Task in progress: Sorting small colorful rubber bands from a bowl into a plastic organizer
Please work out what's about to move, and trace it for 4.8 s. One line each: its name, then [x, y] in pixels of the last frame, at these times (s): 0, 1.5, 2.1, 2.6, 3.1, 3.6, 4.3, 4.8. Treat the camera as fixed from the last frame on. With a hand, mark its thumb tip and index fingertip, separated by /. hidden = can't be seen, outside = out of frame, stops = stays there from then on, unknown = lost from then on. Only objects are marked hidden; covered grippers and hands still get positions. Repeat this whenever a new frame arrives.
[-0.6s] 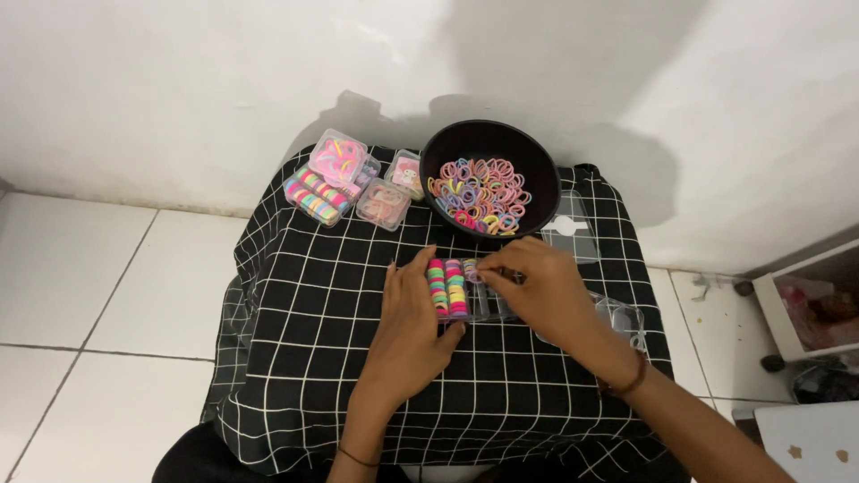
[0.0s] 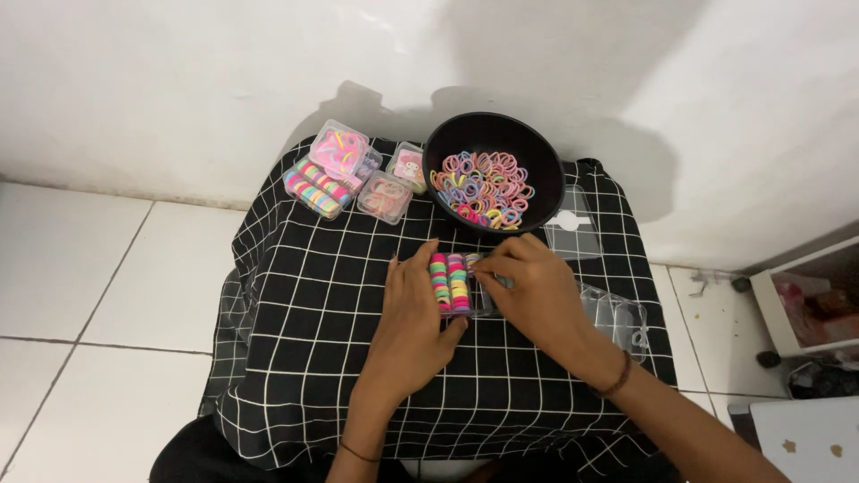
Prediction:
small light blue rubber band: hidden hidden [482, 184] [485, 263] [478, 277] stops
left hand: [464, 319]/[437, 247] [465, 320]/[429, 239] [465, 321]/[424, 236] stops
right hand: [475, 271]/[475, 265] [491, 168]/[483, 168] [489, 184]/[480, 183] [488, 271]/[488, 257] [484, 274]/[486, 272] [480, 275]/[475, 271] [476, 274]/[469, 264] [528, 163]/[522, 149]

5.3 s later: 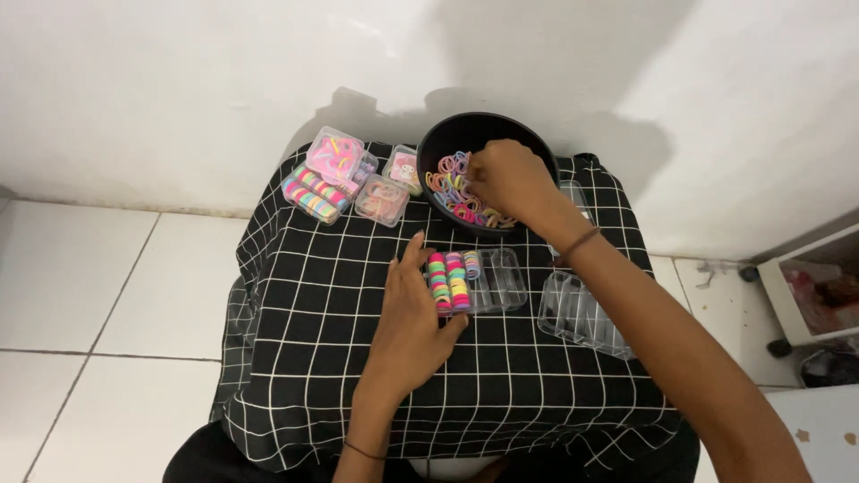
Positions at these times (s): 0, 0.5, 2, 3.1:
small pastel purple rubber band: hidden [493, 176] hidden [475, 276]
right hand: [471, 185]/[469, 178] [491, 179]/[498, 171] [478, 264]/[484, 272] [509, 170]/[500, 166]

